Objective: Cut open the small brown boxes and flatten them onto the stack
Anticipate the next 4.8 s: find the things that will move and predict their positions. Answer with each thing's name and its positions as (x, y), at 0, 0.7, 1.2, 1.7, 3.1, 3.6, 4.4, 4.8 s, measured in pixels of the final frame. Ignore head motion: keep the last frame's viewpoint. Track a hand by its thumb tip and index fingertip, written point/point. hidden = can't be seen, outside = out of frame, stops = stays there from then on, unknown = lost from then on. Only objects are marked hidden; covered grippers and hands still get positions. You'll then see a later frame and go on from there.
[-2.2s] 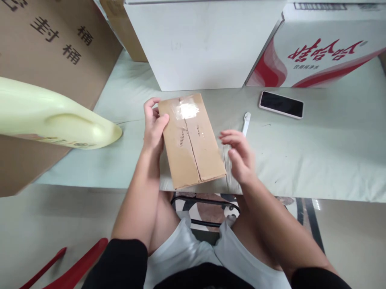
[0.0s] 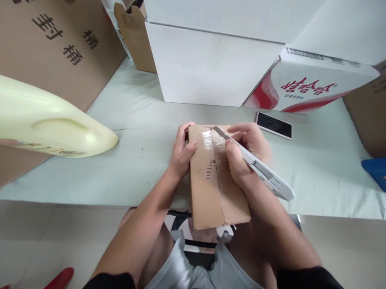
white utility knife: (256, 165) (246, 164) (245, 167) (248, 168) (240, 165) (242, 164) (246, 163) (249, 163)
right hand: (228, 143)/(226, 142) (221, 148)/(226, 146) (221, 149)/(228, 148) (222, 150)/(229, 150) (219, 147)/(225, 147) (220, 148)/(224, 146) (220, 148)/(226, 147) (223, 149)/(226, 148)

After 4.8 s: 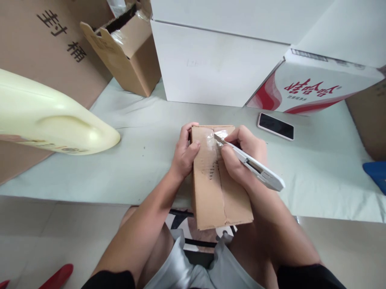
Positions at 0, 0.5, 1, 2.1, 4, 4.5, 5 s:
small brown cardboard box: (221, 177) (221, 178) (221, 177) (226, 178) (192, 145) (214, 135) (209, 130)
white utility knife: (253, 164) (254, 165) (259, 168) (319, 179) hidden hidden hidden
right hand: (226, 149)/(230, 148) (224, 152)/(227, 151) (227, 155)/(230, 155) (266, 162)/(271, 168) (238, 151)/(222, 132) (257, 136)/(255, 115) (230, 147)/(263, 112)

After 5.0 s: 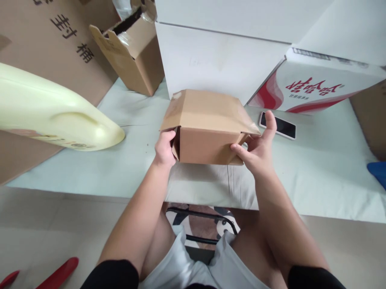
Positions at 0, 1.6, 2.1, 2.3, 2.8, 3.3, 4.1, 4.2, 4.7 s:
small brown cardboard box: (209, 127) (195, 140) (202, 132) (199, 126) (201, 113) outside (380, 97) (358, 110) (343, 116)
right hand: (230, 144)/(262, 109) (241, 137)/(248, 126) (234, 142)/(241, 138) (243, 136)/(246, 137) (239, 147)/(238, 151) outside outside (382, 127)/outside (271, 117)/(266, 118)

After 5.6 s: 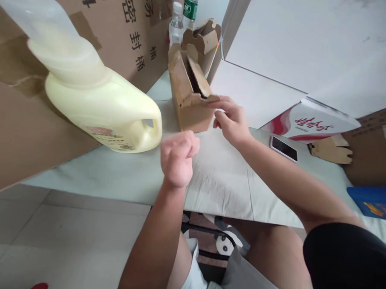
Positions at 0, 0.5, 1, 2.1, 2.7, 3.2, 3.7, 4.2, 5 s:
small brown cardboard box: (192, 92) (241, 164) (250, 166) (247, 164) (239, 166) (231, 151) (251, 130) (265, 147) (253, 165)
left hand: (192, 135)/(180, 161) (224, 131)/(217, 124) (229, 138)/(214, 125) (239, 129)/(228, 120) (232, 140)/(233, 139) unknown
right hand: (214, 113)/(206, 111) (294, 202)/(285, 209) (286, 216)/(276, 206) (266, 192)/(266, 170) (291, 186)/(270, 164) (277, 169)/(257, 159) (290, 180)/(274, 159) (305, 181)/(287, 166) (286, 197)/(271, 195)

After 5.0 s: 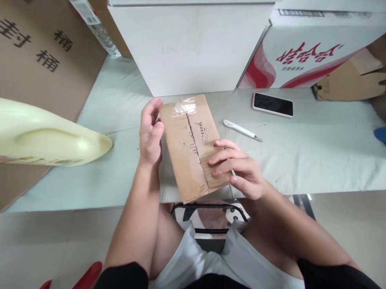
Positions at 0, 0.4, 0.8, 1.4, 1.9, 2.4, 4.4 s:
white utility knife: (242, 130) (242, 130) (238, 129) (274, 90) (257, 157) (253, 159) (276, 124)
small brown cardboard box: (194, 148) (193, 156) (195, 155) (214, 166) (224, 173) stops
left hand: (162, 122)/(162, 103) (173, 128)/(168, 111) (174, 128)/(168, 113) (188, 139)/(189, 121) (201, 144)/(201, 125) (198, 141)/(202, 126) (193, 140)/(196, 123)
right hand: (226, 183)/(213, 182) (225, 181)/(216, 187) (236, 137)/(233, 136) (260, 108)/(257, 113) (223, 144)/(240, 145) (228, 145)/(237, 148) (257, 130)/(262, 125)

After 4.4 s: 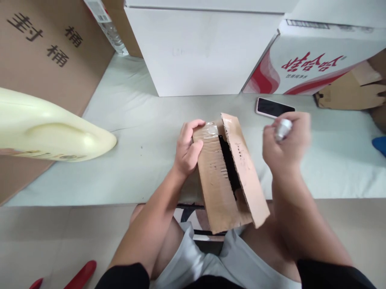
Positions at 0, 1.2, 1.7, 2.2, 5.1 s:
white utility knife: (282, 129) (243, 128) stops
small brown cardboard box: (229, 174) (210, 154) (208, 144) (217, 123) (220, 162)
left hand: (200, 141)/(203, 125) (169, 130)/(171, 118) (170, 121)/(163, 118) unknown
right hand: (262, 134)/(268, 129) (246, 135)/(235, 140) (241, 139)/(235, 132) (262, 129)/(265, 129) (265, 134)/(266, 131)

